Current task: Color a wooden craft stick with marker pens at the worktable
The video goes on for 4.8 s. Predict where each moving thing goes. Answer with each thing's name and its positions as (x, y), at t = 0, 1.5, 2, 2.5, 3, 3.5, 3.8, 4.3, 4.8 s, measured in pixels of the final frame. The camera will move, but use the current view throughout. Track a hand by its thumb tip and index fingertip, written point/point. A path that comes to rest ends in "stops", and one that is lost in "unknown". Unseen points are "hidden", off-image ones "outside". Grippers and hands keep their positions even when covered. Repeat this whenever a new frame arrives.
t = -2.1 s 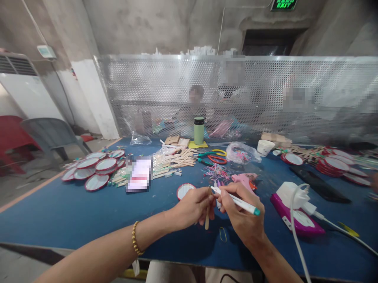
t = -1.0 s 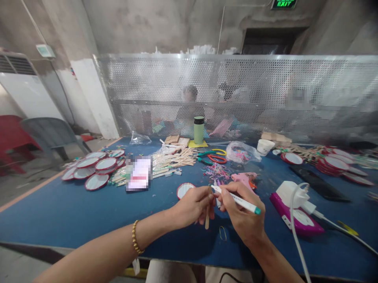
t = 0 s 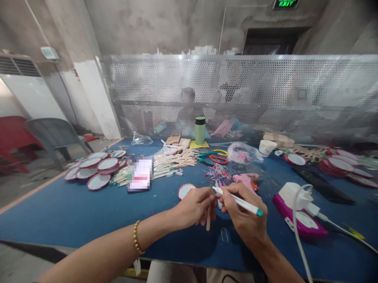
white marker pen with green end: (237, 200) (239, 199) (239, 199) (239, 199) (239, 199) (239, 199) (238, 195) (244, 201) (248, 202)
right hand: (225, 189)/(221, 196) (225, 188)/(223, 193) (226, 188)/(224, 194) (226, 188)/(224, 195) (226, 188)/(224, 196) (226, 188)/(222, 187) (227, 184)/(219, 183) (228, 187)/(220, 187) (231, 184)/(229, 201)

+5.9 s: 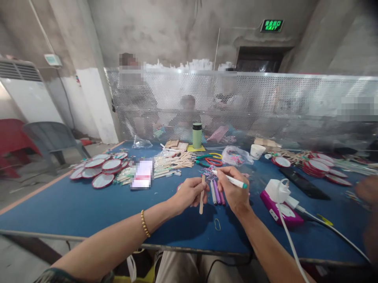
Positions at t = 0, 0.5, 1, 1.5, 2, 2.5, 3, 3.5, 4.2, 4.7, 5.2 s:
wooden craft stick: (203, 195) (203, 208) (203, 204) (208, 208) stops
white marker pen with green end: (231, 179) (238, 195) (234, 197) (230, 193) (231, 202) (229, 203) stops
left hand: (212, 182)/(207, 191) (214, 194)/(211, 204) (207, 191)/(209, 199) (215, 195)/(212, 204) (211, 198)/(212, 207) stops
right hand: (216, 171)/(216, 175) (220, 184)/(219, 186) (217, 184)/(216, 188) (214, 182)/(214, 189) (216, 191)/(213, 195) (213, 192)/(210, 195) stops

